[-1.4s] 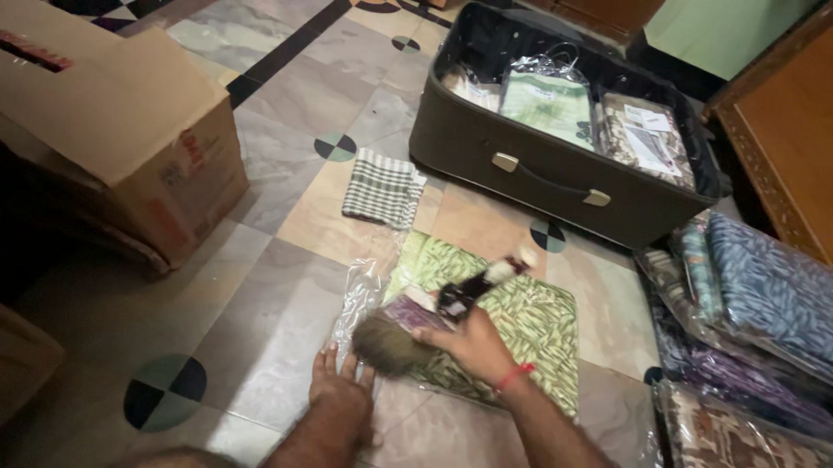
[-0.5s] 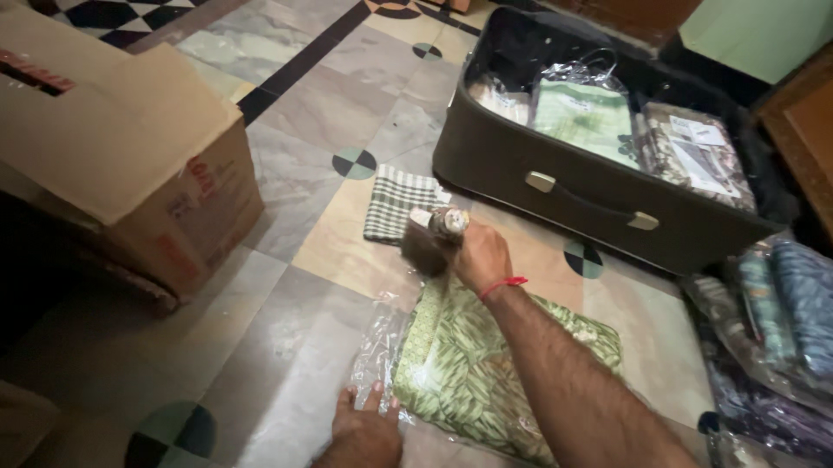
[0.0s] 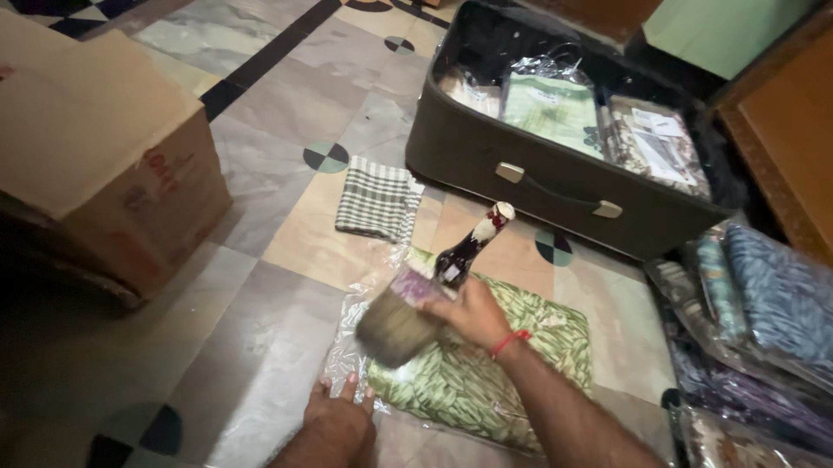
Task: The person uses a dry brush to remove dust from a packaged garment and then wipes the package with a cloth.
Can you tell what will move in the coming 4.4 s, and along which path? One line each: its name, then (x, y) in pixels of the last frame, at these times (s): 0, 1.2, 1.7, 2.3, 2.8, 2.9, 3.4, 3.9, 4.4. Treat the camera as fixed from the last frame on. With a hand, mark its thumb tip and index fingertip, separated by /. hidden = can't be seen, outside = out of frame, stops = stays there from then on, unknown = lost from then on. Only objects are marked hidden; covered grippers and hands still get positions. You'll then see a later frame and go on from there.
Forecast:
wide paint brush with dark handle: (427, 289) (597, 289) (525, 289) (662, 335) (520, 295) (540, 303) (661, 333) (543, 327) (688, 362)
left hand: (366, 448)/(366, 391) (373, 414)/(365, 384) (427, 364)/(443, 284) stops
right hand: (427, 307)/(455, 313) (577, 303)/(596, 325) (511, 298)/(523, 323) (641, 340)/(658, 371) (506, 303)/(520, 327) (528, 315)/(540, 340) (640, 340)/(659, 372) (530, 336)/(537, 363) (661, 366)/(678, 402)

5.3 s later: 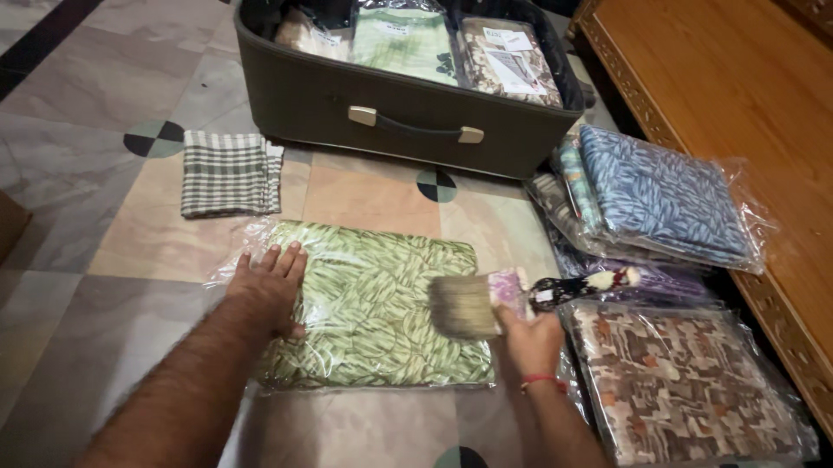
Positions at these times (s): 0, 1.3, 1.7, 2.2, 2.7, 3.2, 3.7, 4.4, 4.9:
wide paint brush with dark handle: (513, 296) (540, 339) (409, 337) (518, 338) (472, 294) (501, 290) (402, 243) (520, 252) (377, 150)
left hand: (299, 338)/(302, 251) (301, 334)/(311, 256) (287, 395)/(314, 299) (281, 398)/(312, 298) (282, 399)/(312, 299) (281, 397)/(311, 297) (281, 396)/(306, 296) (291, 383)/(306, 298) (279, 371)/(303, 300)
right hand: (498, 306)/(519, 338) (522, 346)/(546, 378) (398, 349)/(417, 383) (506, 349)/(531, 362) (454, 307)/(462, 335) (489, 300)/(508, 328) (389, 252)/(401, 258) (507, 260)/(531, 283) (381, 161)/(393, 141)

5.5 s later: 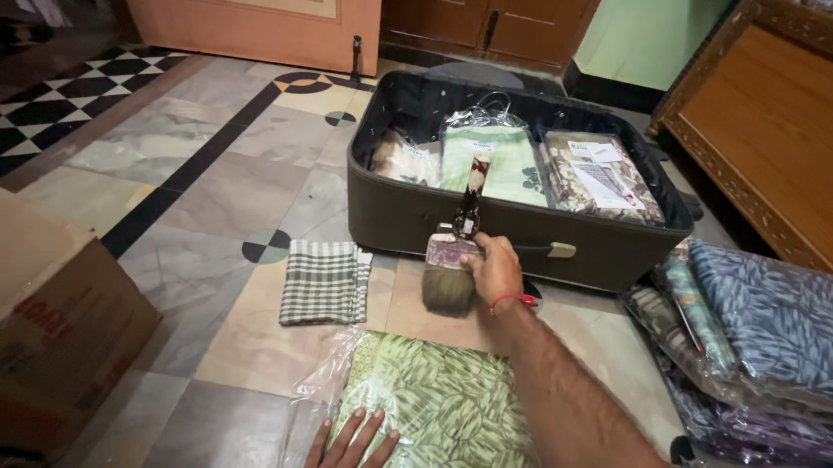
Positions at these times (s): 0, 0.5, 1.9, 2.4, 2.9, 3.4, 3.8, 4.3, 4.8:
green and white checkered cloth: (324, 282) (324, 282) (324, 282) (343, 278) (404, 466) (415, 465) (421, 439) (501, 440) outside
left hand: (385, 455)/(391, 426) outside/(388, 430) (316, 349)/(303, 324) (330, 314)/(327, 280) (366, 464)/(384, 440) outside outside/(380, 465) outside outside
right hand: (464, 258)/(474, 238) (445, 378)/(470, 335) outside/(453, 441) outside/(449, 441) outside/(449, 427) (471, 444)/(470, 431) (508, 431)/(508, 423) (656, 420)/(623, 395) (538, 457)/(496, 452)

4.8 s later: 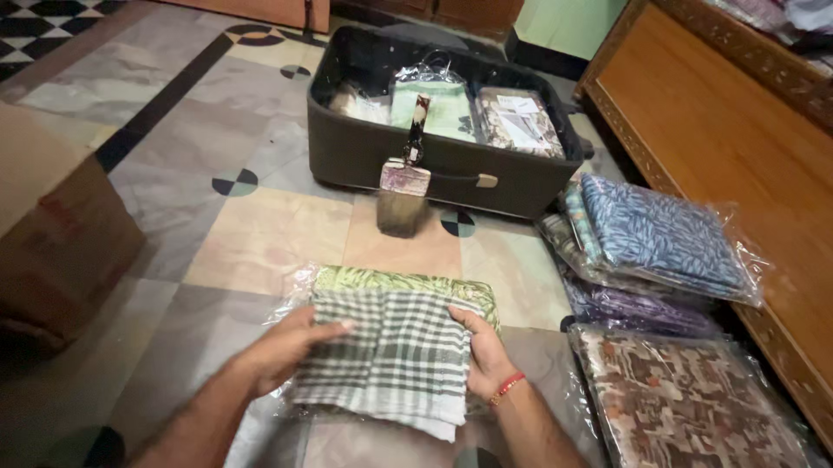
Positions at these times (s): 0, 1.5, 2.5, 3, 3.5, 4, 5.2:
green and white checkered cloth: (385, 358) (369, 298) (383, 336) (387, 342) (385, 358) (395, 362) (372, 343)
left hand: (348, 323)/(354, 319) (289, 246)/(357, 270) (339, 305)/(345, 294) (321, 310)/(346, 302) (327, 321)/(353, 316) (332, 359)/(342, 347) (331, 425)/(332, 331)
right hand: (452, 307)/(425, 309) (419, 235)/(407, 234) (425, 318)/(419, 291) (439, 321)/(429, 297) (423, 350)/(415, 334) (380, 342)/(396, 312) (331, 337)/(355, 303)

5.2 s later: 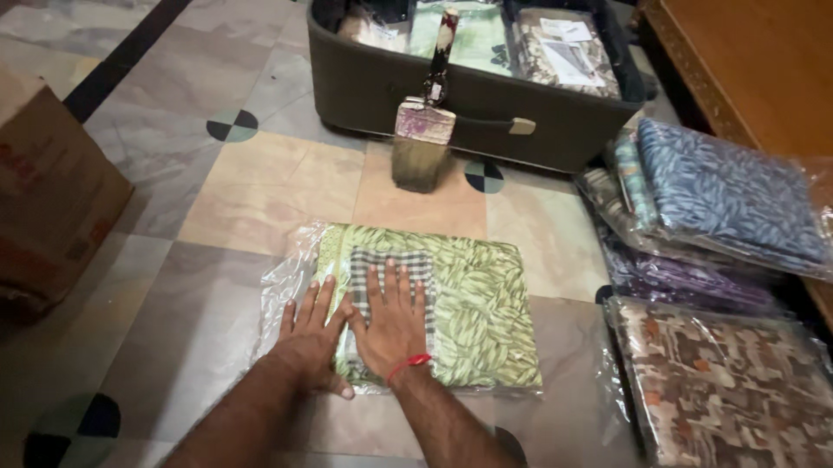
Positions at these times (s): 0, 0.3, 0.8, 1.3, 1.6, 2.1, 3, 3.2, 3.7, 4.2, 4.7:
green and white checkered cloth: (392, 313) (395, 369) (388, 293) (390, 257) (396, 289) (391, 325) (397, 303) (391, 282) (370, 258) (353, 331) (350, 327)
left hand: (347, 399)/(347, 297) (344, 402)/(349, 295) (346, 403)/(344, 295) (345, 403)/(345, 294) (345, 402)/(347, 290) (330, 375)/(328, 287) (422, 295)/(402, 257) (415, 277)/(396, 240) (395, 254)/(377, 221) (381, 325)/(364, 279) (377, 320)/(357, 278)
right hand: (346, 307)/(373, 269) (353, 375)/(377, 324) (347, 292)/(374, 256) (353, 257)/(375, 227) (355, 288)/(381, 251) (386, 296)/(393, 268) (443, 304)/(452, 272) stops

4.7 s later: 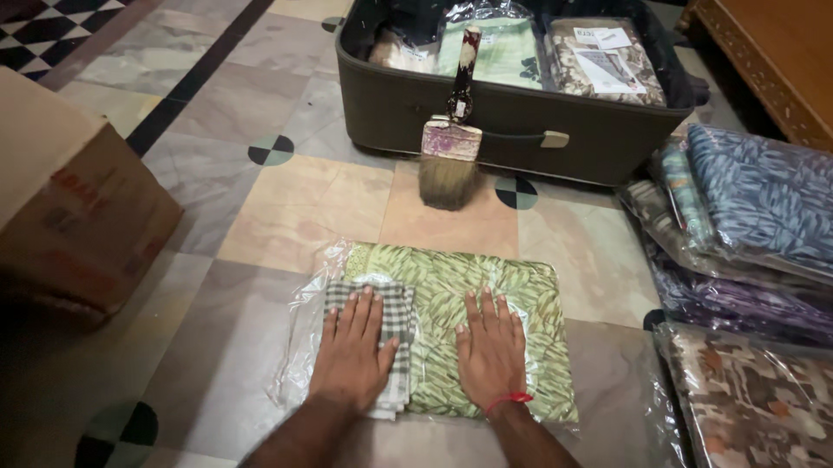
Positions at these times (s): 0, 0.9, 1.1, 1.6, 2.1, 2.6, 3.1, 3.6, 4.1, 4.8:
green and white checkered cloth: (366, 347) (364, 317) (358, 353) (364, 369) (378, 288) (370, 330) (374, 367) (373, 366) (370, 331) (367, 338)
left hand: (394, 341)/(375, 297) (391, 312)/(373, 272) (386, 350)/(368, 305) (396, 365)/(375, 318) (407, 284)/(389, 247) (401, 330)/(381, 285) (366, 356)/(360, 290) (325, 401)/(324, 318) (323, 404)/(325, 327) (322, 360)/(325, 313)
right hand: (462, 329)/(471, 294) (460, 327)/(469, 290) (463, 329)/(471, 293) (464, 331)/(473, 296) (461, 329)/(470, 294) (461, 330)/(470, 294) (456, 330)/(470, 294) (322, 376)/(340, 326) (320, 332)/(340, 291) (315, 346)/(338, 301)

